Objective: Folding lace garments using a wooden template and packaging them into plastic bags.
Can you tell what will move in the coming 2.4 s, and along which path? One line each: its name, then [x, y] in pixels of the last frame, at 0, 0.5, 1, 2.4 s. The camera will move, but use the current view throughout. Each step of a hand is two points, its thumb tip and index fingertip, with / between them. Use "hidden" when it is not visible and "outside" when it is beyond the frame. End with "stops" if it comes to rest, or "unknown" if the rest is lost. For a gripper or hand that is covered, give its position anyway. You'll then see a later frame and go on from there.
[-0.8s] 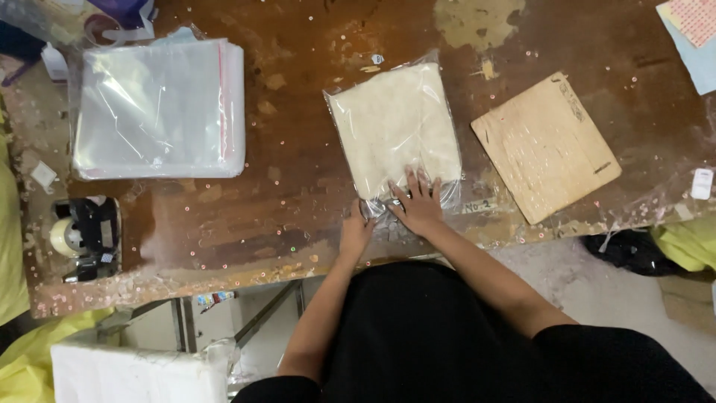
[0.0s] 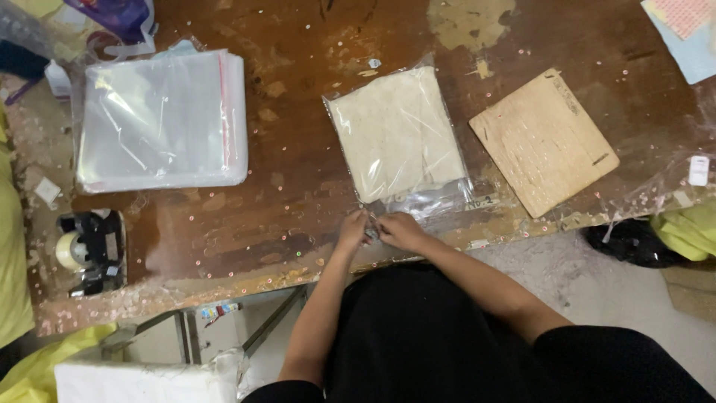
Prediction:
clear plastic bag with folded cream lace garment: [399, 143] [392, 146] [391, 146] [403, 160]
left hand: [366, 210]/[372, 212] [337, 210]/[338, 198] [346, 215]/[343, 214] [371, 207]/[369, 193]
right hand: [384, 235]/[384, 231] [599, 190]/[596, 182] [454, 195]/[453, 197] [391, 226]/[378, 210]

